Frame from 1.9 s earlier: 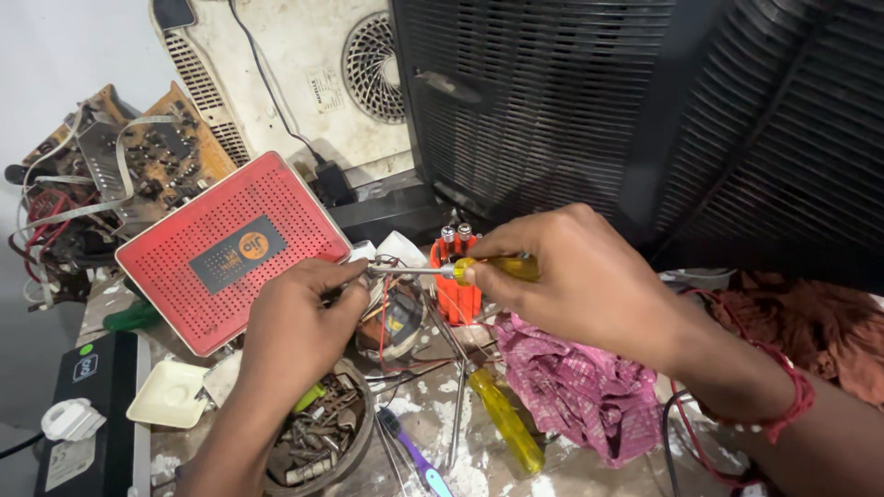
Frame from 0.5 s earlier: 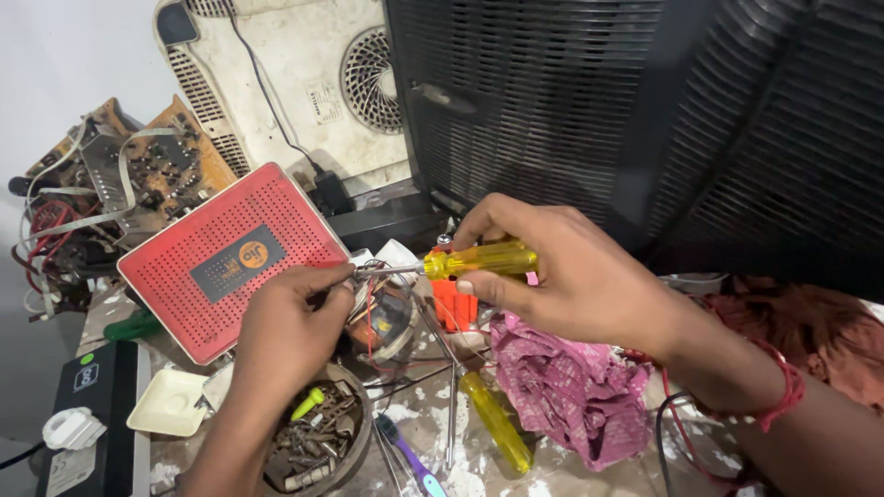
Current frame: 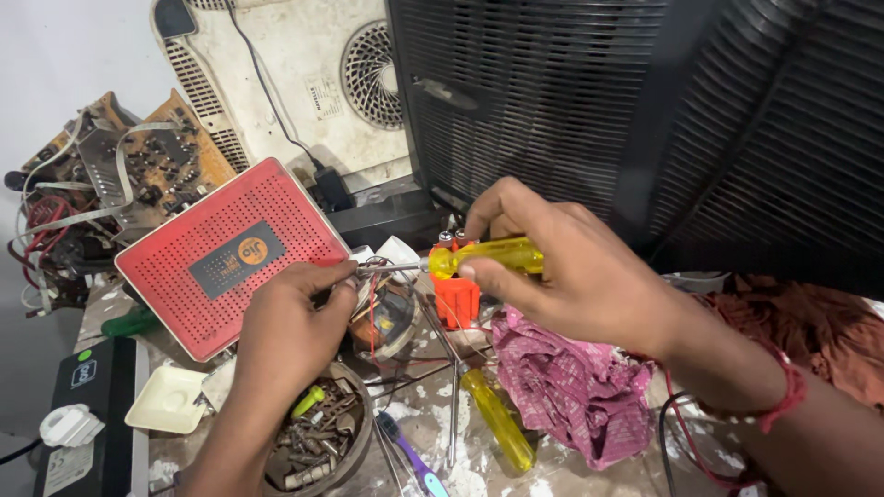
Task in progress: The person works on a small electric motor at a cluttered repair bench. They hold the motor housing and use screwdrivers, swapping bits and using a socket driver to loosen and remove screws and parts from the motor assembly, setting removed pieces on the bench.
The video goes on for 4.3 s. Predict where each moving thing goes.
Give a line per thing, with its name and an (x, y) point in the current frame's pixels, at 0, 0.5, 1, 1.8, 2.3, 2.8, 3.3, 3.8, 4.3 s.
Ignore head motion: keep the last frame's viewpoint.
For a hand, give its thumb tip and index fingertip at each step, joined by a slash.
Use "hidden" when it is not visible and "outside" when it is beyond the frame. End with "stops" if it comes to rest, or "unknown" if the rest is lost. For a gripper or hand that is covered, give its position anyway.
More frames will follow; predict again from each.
right hand: (468, 270)/(480, 228) (494, 279)/(483, 253) (470, 257)/(468, 245) (491, 265)/(472, 235) (494, 244)/(483, 238) (466, 251)/(470, 268) (459, 284)/(447, 253) (476, 255)/(472, 263) (488, 262)/(478, 256)

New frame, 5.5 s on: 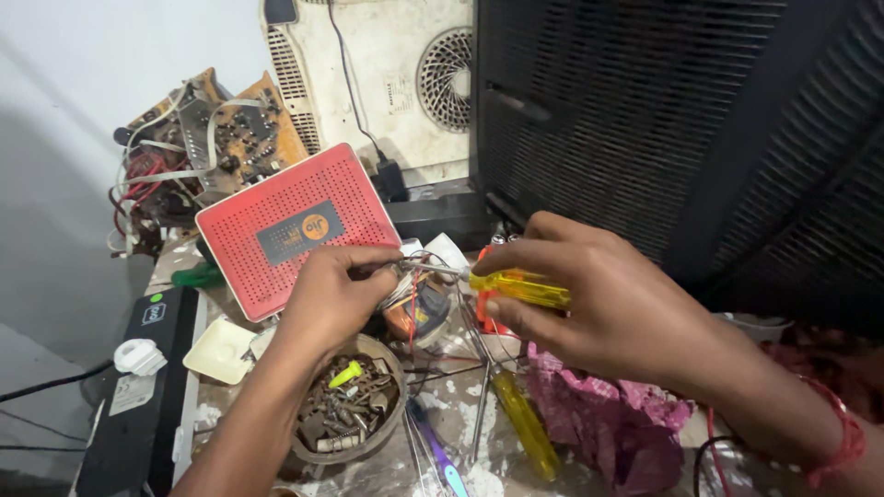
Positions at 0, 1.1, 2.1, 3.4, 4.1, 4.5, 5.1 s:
yellow-handled screwdriver: (489, 280) (489, 281) (497, 275) (547, 320) (533, 307) (529, 301) (525, 296)
small motor assembly with white housing and wires: (403, 287) (408, 294) (412, 294) (429, 309) (421, 308) stops
left hand: (393, 274)/(399, 256) (398, 286)/(405, 271) (398, 288)/(404, 269) (420, 311)/(414, 288) (414, 304)/(421, 282) stops
right hand: (499, 312)/(486, 266) (526, 316)/(493, 273) (530, 300)/(509, 266) (564, 299)/(575, 336) (544, 301)/(561, 328) (538, 302)/(515, 315) (536, 308)/(517, 276)

